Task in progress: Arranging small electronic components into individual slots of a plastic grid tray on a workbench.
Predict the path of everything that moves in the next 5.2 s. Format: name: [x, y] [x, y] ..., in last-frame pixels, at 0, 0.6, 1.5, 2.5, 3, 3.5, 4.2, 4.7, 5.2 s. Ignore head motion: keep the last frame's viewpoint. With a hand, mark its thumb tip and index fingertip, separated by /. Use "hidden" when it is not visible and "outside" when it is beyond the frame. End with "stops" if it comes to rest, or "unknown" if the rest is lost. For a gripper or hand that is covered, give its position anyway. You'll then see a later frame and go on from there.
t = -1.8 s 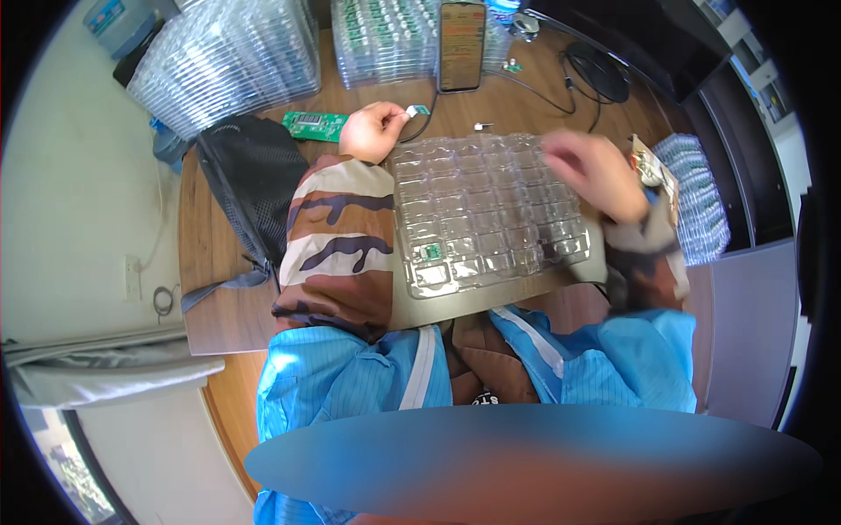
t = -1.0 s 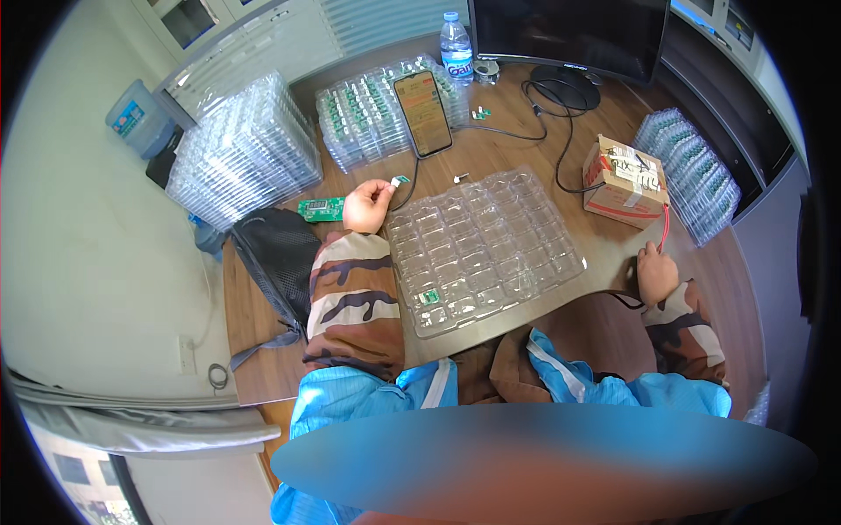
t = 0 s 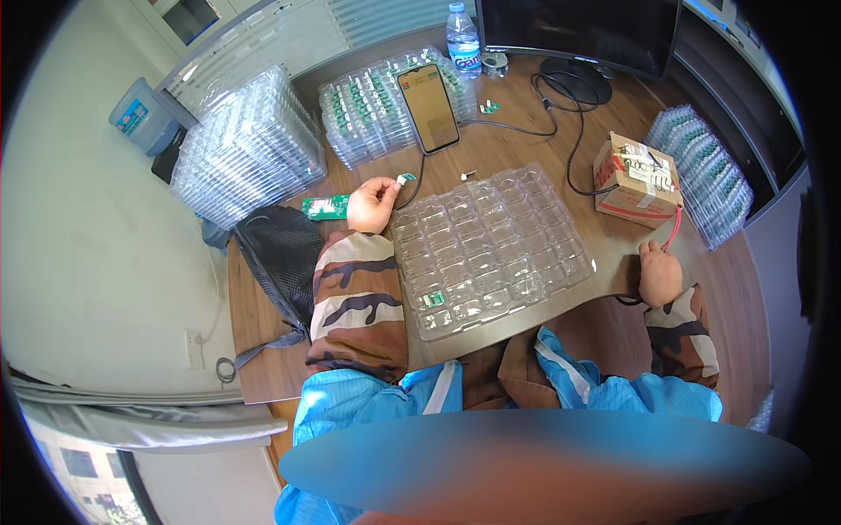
small green circuit board with white socket: [468, 175] [468, 175] [468, 175] [473, 175] [529, 199] [747, 195] hidden hidden hidden
small green circuit board with white socket: [407, 177] [408, 177] [411, 178] [413, 176] [399, 177] [389, 176] [388, 175] [402, 170] [413, 179]
white test cable plug: [401, 181] [400, 179] [405, 181] [405, 178] [393, 180] [383, 178] [384, 179] [395, 175] [405, 183]
right hand: [652, 279]/[648, 258] [652, 267]/[649, 262] [438, 128]/[445, 107] [481, 175]/[467, 175] [532, 199]/[516, 195] [746, 194]/[750, 198] [755, 184]/[756, 191] [655, 181]/[643, 171] [438, 302]/[432, 296]

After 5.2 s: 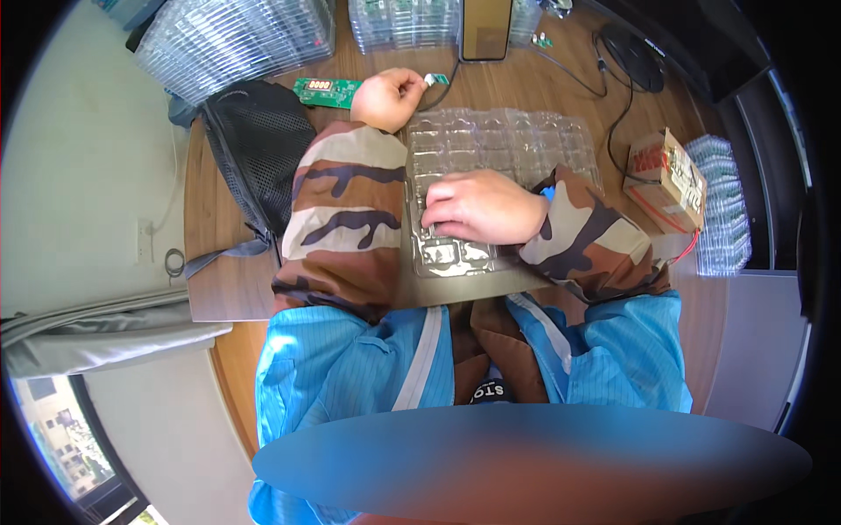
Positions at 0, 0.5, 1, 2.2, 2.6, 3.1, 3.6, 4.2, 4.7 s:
small green circuit board with white socket: [443, 224] [437, 220] [430, 216] [422, 136] [435, 137] stops
right hand: [441, 233]/[436, 224] [440, 240]/[435, 231] [443, 220]/[433, 213] [431, 140]/[423, 125] [470, 82]/[458, 80] [448, 123]/[446, 118] stops

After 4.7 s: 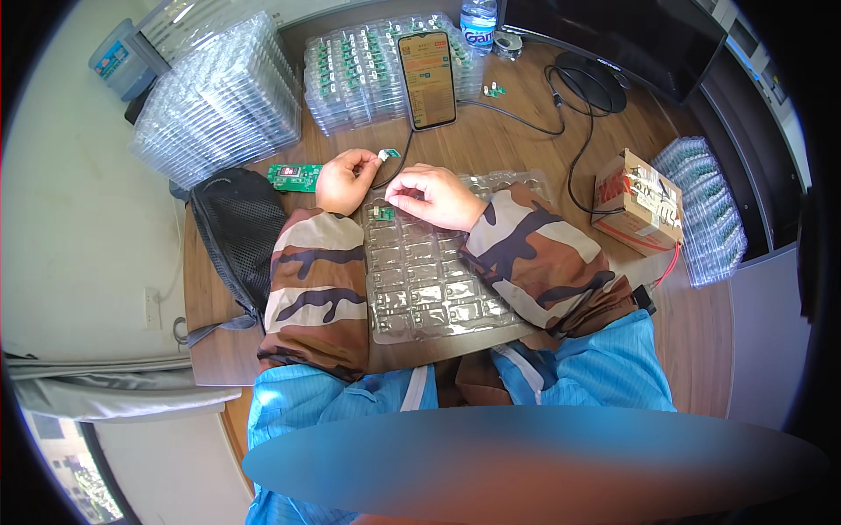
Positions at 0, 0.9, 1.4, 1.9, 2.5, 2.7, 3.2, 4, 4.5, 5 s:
small green circuit board with white socket: [392, 154] [393, 152] [394, 150] [394, 150] [393, 150] [393, 150] [394, 150] [394, 149] [385, 152] [420, 133]

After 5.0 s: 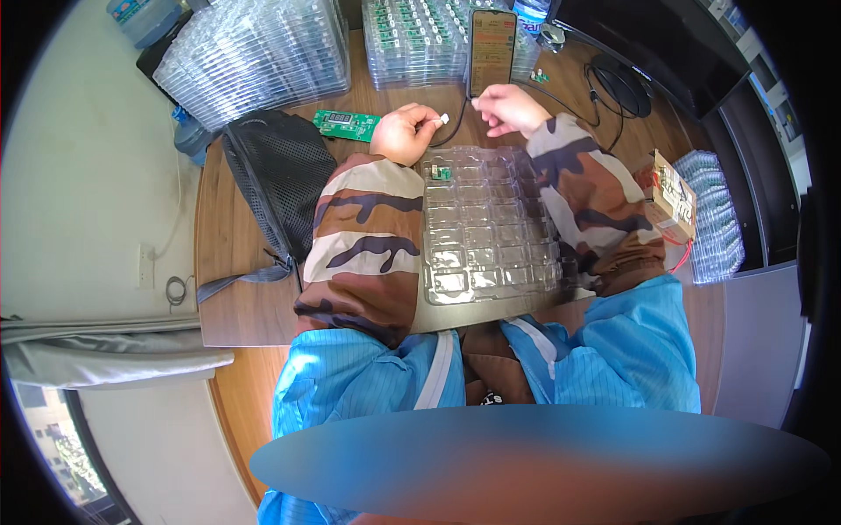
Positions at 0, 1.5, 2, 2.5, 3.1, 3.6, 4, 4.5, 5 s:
small green circuit board with white socket: [476, 102] hidden [535, 129] stops
small green circuit board with white socket: [442, 172] [459, 128] [458, 113] [457, 115] [454, 119] [449, 117] stops
right hand: [477, 101]/[482, 106] [459, 122]/[459, 120] [459, 119]/[452, 109] [457, 122]/[452, 113] [470, 130]/[470, 106] [654, 275]/[653, 270] [647, 273]/[647, 275] [639, 279]/[642, 271] [642, 284]/[645, 272]

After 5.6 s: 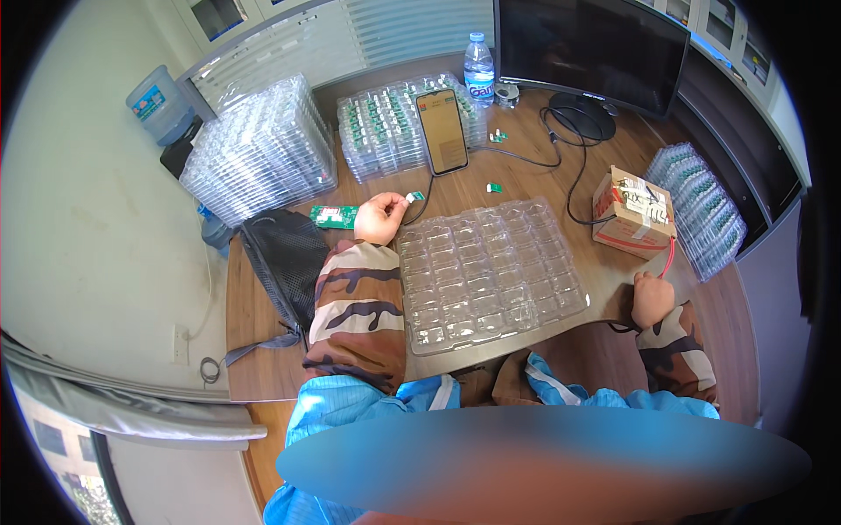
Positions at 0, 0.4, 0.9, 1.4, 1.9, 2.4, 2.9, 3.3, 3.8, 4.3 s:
small green circuit board with white socket: [494, 188] [494, 188] [494, 188] [494, 188] [494, 188] [494, 188] [550, 217] [604, 250] [742, 228] [734, 223]
small green circuit board with white socket: [417, 196] [417, 195] [417, 195] [419, 197] [421, 199] [421, 198] [418, 197] [402, 197] [393, 196] [392, 198]
white test cable plug: [409, 198] [410, 198] [409, 198] [411, 199] [414, 200] [414, 200] [409, 200] [396, 199] [387, 198] [386, 201]
left hand: [406, 203]/[404, 204] [407, 203]/[403, 204] [407, 203]/[404, 203] [408, 204]/[404, 204] [408, 204]/[406, 205] [409, 205]/[405, 205] [403, 205]/[401, 204] [391, 202]/[389, 204] [383, 201]/[381, 204] [384, 202]/[382, 207]
right hand: [643, 297]/[643, 285] [643, 298]/[643, 288] [642, 291]/[643, 287] [503, 188]/[508, 168] [449, 146]/[458, 133] [481, 161]/[487, 155] [487, 193]/[493, 189] [619, 257]/[612, 248] [744, 231]/[744, 226] [735, 228]/[735, 226]

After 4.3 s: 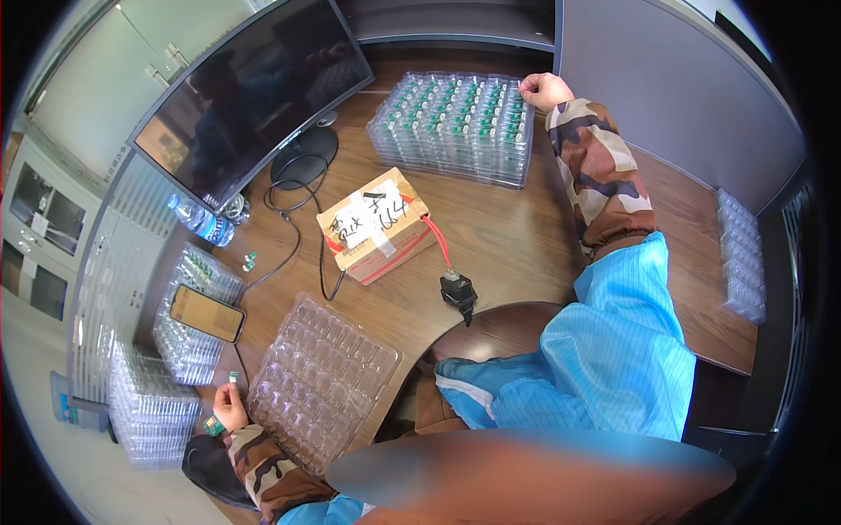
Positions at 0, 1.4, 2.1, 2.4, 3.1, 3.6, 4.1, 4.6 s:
clear plastic grid tray: [322, 381] [322, 383] [344, 117] [411, 106] [442, 97] [431, 110] [370, 169] [370, 169]
right hand: [525, 93]/[524, 89] [361, 337]/[364, 316] [454, 112]/[457, 96] [478, 99]/[506, 86] [456, 100]/[490, 83] [454, 139]/[463, 103] [254, 344]/[231, 323] [263, 347]/[261, 346]

